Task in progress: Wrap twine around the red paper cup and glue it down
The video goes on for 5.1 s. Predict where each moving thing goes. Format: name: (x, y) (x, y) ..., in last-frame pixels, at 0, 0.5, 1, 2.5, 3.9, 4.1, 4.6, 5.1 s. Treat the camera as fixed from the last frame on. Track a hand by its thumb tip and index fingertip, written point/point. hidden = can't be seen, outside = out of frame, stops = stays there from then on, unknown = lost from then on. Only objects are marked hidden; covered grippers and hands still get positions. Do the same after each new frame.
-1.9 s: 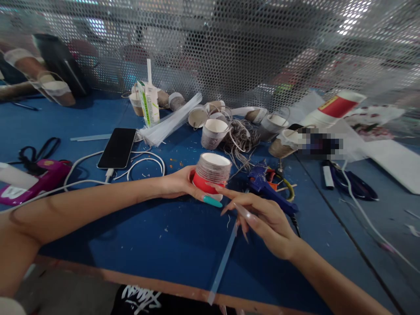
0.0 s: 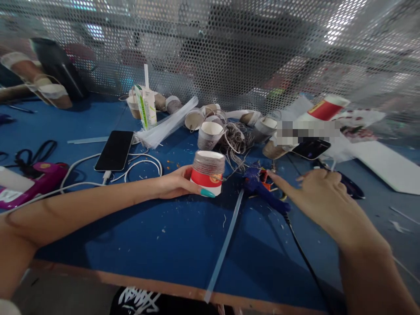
red paper cup wrapped with twine: (207, 172) (203, 172) (205, 171) (204, 173) (201, 169) (200, 168) (199, 162) (201, 165)
blue hot glue gun: (262, 188) (253, 182) hidden (261, 209) (271, 207) (270, 207) (270, 176) (260, 185)
strand of twine: (228, 178) (224, 183) (225, 181) (227, 174) (222, 185) (222, 185) (221, 180) (223, 183)
left hand: (205, 192)/(216, 174) (202, 189)/(213, 178) (203, 188)/(215, 173) (207, 196)/(214, 180) (193, 187)/(212, 174) (190, 185)/(212, 174) (198, 179)/(207, 166) (197, 182)/(209, 171)
right hand: (271, 169)/(296, 176) (260, 189)/(262, 183) unknown

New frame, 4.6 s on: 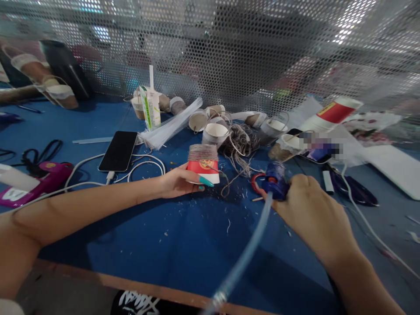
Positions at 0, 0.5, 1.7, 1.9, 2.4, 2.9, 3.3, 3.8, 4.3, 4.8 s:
red paper cup wrapped with twine: (203, 164) (205, 168) (210, 178) (210, 179) (212, 181) (212, 181) (211, 181) (212, 182) (209, 183) (210, 186)
blue hot glue gun: (277, 181) (268, 187) stops
strand of twine: (226, 184) (228, 187) (229, 186) (230, 189) (229, 185) (231, 185) (231, 186) (232, 187) (228, 187) (229, 191)
left hand: (202, 182)/(211, 168) (200, 185)/(213, 174) (200, 196)/(220, 187) (202, 196)/(219, 188) (214, 203)/(224, 186) (219, 207)/(224, 183) (214, 205)/(225, 188) (209, 205)/(224, 187) (204, 207)/(222, 189) (202, 209)/(224, 191)
right hand: (260, 191)/(288, 193) (266, 195)/(266, 183) (246, 201)/(245, 200) (261, 194)/(257, 197) (239, 215)/(232, 211) (235, 214)/(229, 212) (234, 215)/(227, 217) (250, 204)/(247, 207) (244, 212)/(241, 214) (251, 209)/(246, 213)

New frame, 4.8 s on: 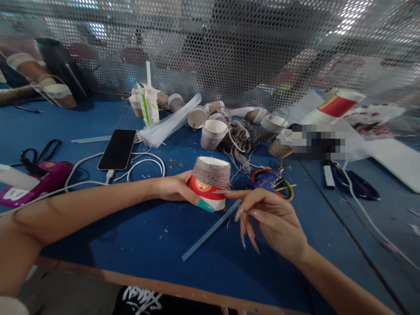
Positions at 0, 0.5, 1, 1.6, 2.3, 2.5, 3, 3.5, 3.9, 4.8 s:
red paper cup wrapped with twine: (210, 182) (210, 183) (208, 183) (208, 184) (212, 175) (208, 172) (207, 167) (204, 165) (206, 168) (208, 173)
blue hot glue gun: (266, 182) (266, 182) (266, 182) (266, 182) (266, 182) (266, 182) (271, 195) (292, 171) (302, 190) (273, 216)
strand of twine: (229, 187) (229, 189) (230, 187) (230, 188) (235, 181) (233, 181) (234, 181) (230, 181) (231, 177) (232, 173)
left hand: (201, 205)/(223, 187) (195, 202)/(222, 190) (186, 198)/(219, 190) (185, 198)/(215, 194) (199, 188)/(224, 180) (204, 188)/(221, 177) (203, 184)/(216, 171) (202, 181)/(213, 169) (207, 183)/(217, 170) (212, 193)/(221, 176)
right hand: (251, 205)/(246, 208) (259, 200)/(257, 208) (256, 202)/(253, 210) (250, 209)/(245, 213) (239, 210)/(231, 215) (238, 208)/(230, 212) (266, 197)/(281, 195) (284, 175)/(292, 175) (261, 189)/(266, 183) (249, 207)/(256, 219)

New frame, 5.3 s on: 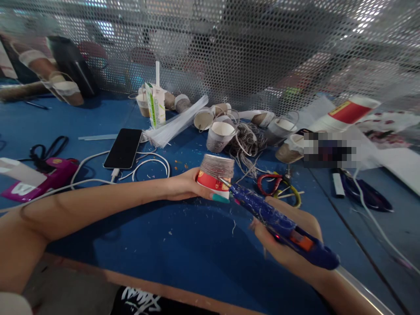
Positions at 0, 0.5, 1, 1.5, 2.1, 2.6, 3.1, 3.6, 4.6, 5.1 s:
red paper cup wrapped with twine: (215, 178) (214, 175) (215, 175) (213, 175) (214, 175) (213, 170) (214, 170) (212, 168) (214, 169) (217, 178)
blue hot glue gun: (283, 226) (288, 225) (294, 224) (296, 226) (300, 227) (281, 187) (282, 204) (273, 186) stops
strand of twine: (241, 179) (241, 178) (243, 177) (243, 177) (245, 177) (240, 178) (240, 181) (235, 192) (236, 189) (236, 187)
left hand: (218, 199)/(227, 182) (213, 196)/(225, 181) (211, 195)/(228, 179) (211, 195)/(226, 178) (206, 195)/(224, 177) (212, 189)/(222, 173) (213, 185)/(223, 176) (207, 182)/(221, 175) (210, 182)/(220, 177) (216, 195)/(228, 185)

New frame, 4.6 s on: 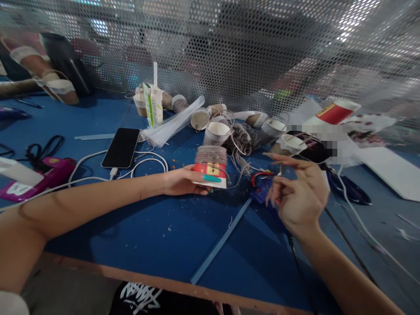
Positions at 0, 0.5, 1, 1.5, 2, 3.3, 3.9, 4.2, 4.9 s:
red paper cup wrapped with twine: (211, 167) (214, 176) (214, 174) (214, 177) (215, 177) (213, 179) stops
left hand: (208, 178)/(217, 175) (213, 191)/(224, 182) (212, 187)/(221, 181) (219, 196)/(225, 181) (221, 198)/(226, 182) (213, 198)/(225, 185) (216, 197)/(225, 185) (208, 200)/(224, 183) (209, 199)/(223, 187)

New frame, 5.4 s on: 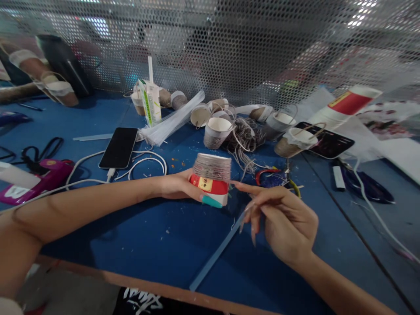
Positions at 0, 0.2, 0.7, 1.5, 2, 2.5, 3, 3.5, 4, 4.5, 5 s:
red paper cup wrapped with twine: (211, 179) (211, 177) (215, 177) (215, 175) (216, 176) (214, 172) (211, 175) (213, 178) (210, 175) (208, 171) (213, 166)
blue hot glue gun: (271, 182) (271, 182) (271, 182) (271, 182) (271, 182) (271, 182) (271, 182) (271, 182) (271, 182) (273, 196) (293, 172)
left hand: (209, 200)/(226, 186) (215, 198)/(226, 185) (223, 209)/(225, 188) (227, 201)/(224, 180) (228, 200)/(222, 179) (218, 192)/(225, 178) (216, 199)/(227, 181) (215, 201)/(227, 182) (217, 200)/(225, 181) (215, 199)/(223, 172) (212, 183)/(222, 171)
right hand: (256, 197)/(254, 205) (267, 194)/(268, 202) (237, 215)/(228, 218) (245, 213)/(236, 219) (238, 210)/(234, 219) (250, 207)/(242, 218) (245, 207)/(241, 218) (247, 207)/(245, 216) (257, 206)/(251, 215) (280, 211)/(285, 207) (276, 177)/(285, 180)

